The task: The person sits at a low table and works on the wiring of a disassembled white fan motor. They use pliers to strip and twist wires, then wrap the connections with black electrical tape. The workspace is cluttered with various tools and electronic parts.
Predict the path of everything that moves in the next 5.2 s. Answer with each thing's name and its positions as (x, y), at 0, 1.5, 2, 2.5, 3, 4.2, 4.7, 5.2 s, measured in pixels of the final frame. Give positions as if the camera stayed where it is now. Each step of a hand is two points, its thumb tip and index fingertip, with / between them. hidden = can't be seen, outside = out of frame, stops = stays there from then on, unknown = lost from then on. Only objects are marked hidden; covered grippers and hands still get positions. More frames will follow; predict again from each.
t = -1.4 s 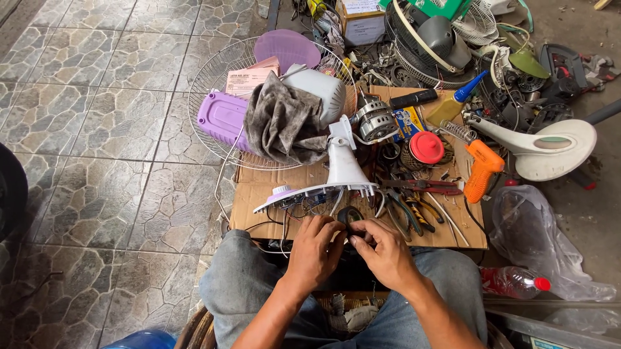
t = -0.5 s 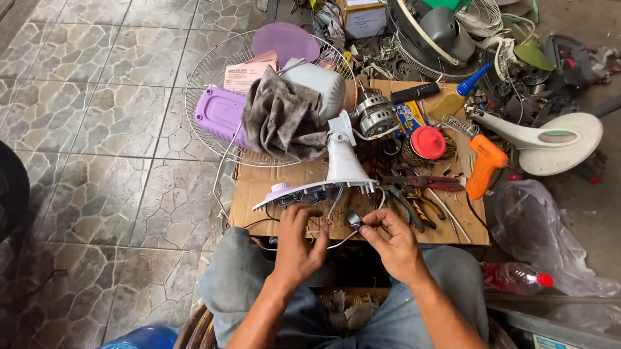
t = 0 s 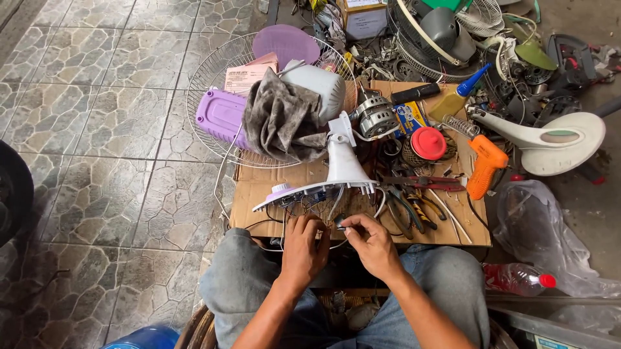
black electrical tape roll: (342, 224) (337, 220) (334, 217) (336, 218) (330, 216) (331, 203) (330, 226) (332, 218)
left hand: (329, 232)/(323, 232) (321, 221)/(322, 220) (323, 222)/(323, 221) (321, 224)/(327, 220) (322, 225)/(322, 221) (327, 229)/(325, 229) (318, 224)/(319, 224) (321, 223)/(321, 222)
right hand: (347, 229)/(342, 224) (330, 219)/(327, 214) (328, 217)/(326, 212) (330, 218)/(328, 216) (331, 222)/(326, 213) (329, 225)/(340, 198) (340, 225)/(331, 226) (337, 229)/(335, 223)

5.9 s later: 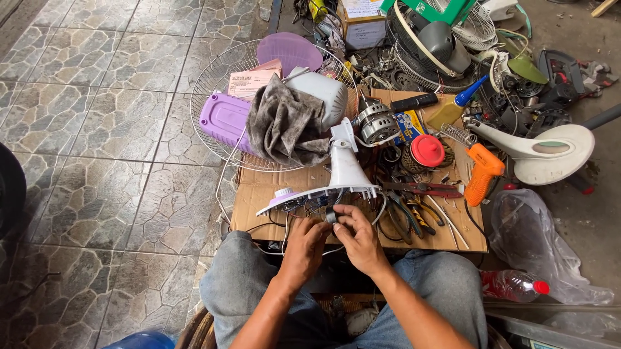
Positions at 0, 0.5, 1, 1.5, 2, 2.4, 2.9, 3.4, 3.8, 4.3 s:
black electrical tape roll: (331, 215) (334, 221) (331, 229) (337, 221) (338, 225) (336, 224) (333, 226) (330, 224) stops
red utility knife: (424, 188) (424, 188) (424, 188) (424, 188) (424, 188) (424, 188) (427, 190) (362, 239) (361, 235) (359, 241)
right hand: (336, 227)/(334, 208) (338, 240)/(340, 216) (336, 237)/(336, 228) (338, 238)/(336, 227) (345, 236)/(340, 223) (423, 197)/(416, 178) (420, 197)/(427, 187) (364, 245)/(358, 230) (358, 242)/(352, 227) (356, 243)/(358, 223)

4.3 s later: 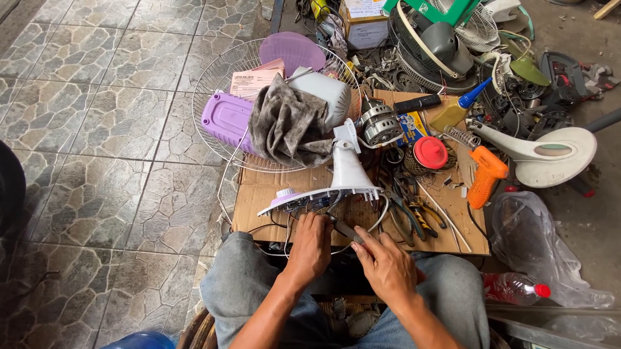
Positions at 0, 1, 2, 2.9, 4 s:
black electrical tape roll: (333, 222) (333, 218) (351, 217) (418, 201) (418, 201)
red utility knife: (363, 243) (428, 199) stops
left hand: (328, 226)/(328, 228) (324, 224)/(322, 226) (305, 219)/(305, 219) (319, 222)/(320, 218) (327, 226)/(326, 220)
right hand: (359, 244)/(361, 224) (338, 235)/(339, 233) (352, 225)/(345, 230) (365, 217)/(363, 209) (337, 218)/(338, 224)

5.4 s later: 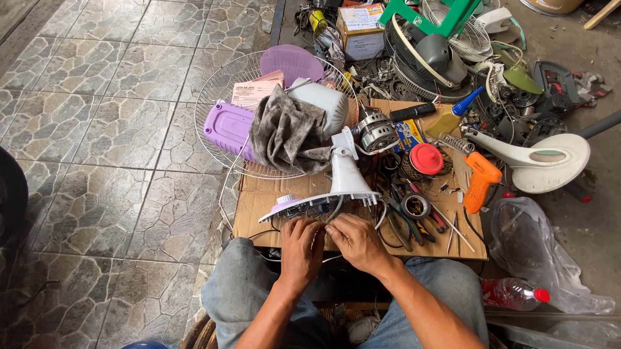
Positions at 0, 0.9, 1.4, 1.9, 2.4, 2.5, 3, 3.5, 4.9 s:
bundle of thin fan wires: (324, 223) (314, 226) (314, 238) (312, 235) (326, 240) (326, 240) (324, 238) (324, 239) (315, 236)
left hand: (323, 230)/(323, 225) (290, 235)/(291, 217) (290, 242)/(292, 233) (310, 249)/(309, 246) (331, 252)/(331, 248) (331, 251)/(331, 250) (313, 242)/(317, 240) (310, 244)/(313, 241) (304, 244)/(304, 247)
right hand: (327, 227)/(335, 235) (332, 223)/(332, 227) (335, 244)/(337, 229) (342, 250)/(343, 243) (338, 252)/(336, 250) (338, 251)/(337, 249) (350, 240)/(350, 237) (354, 236)/(349, 232) (339, 232)/(333, 225)

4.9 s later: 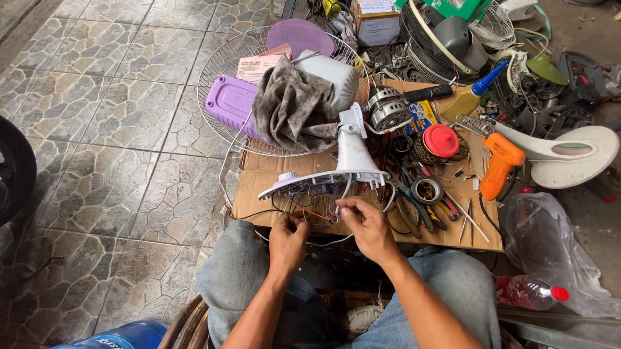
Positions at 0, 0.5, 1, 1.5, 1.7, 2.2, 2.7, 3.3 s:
bundle of thin fan wires: (318, 215) (310, 211) (314, 209) (323, 211) (329, 209) (331, 204) (328, 204) (320, 208)
left hand: (306, 225)/(306, 228) (309, 228)/(308, 231) (304, 215)/(304, 215) (316, 217)/(314, 207) (333, 218)/(330, 206) (333, 189)/(336, 185) (319, 194)/(324, 186) (313, 196)/(317, 188)
right hand: (343, 211)/(337, 204) (323, 210)/(318, 205) (332, 208)/(329, 206) (348, 201)/(341, 197) (347, 205)/(338, 199) (381, 197)/(375, 190) (446, 193)/(441, 179) (447, 203)/(455, 184)

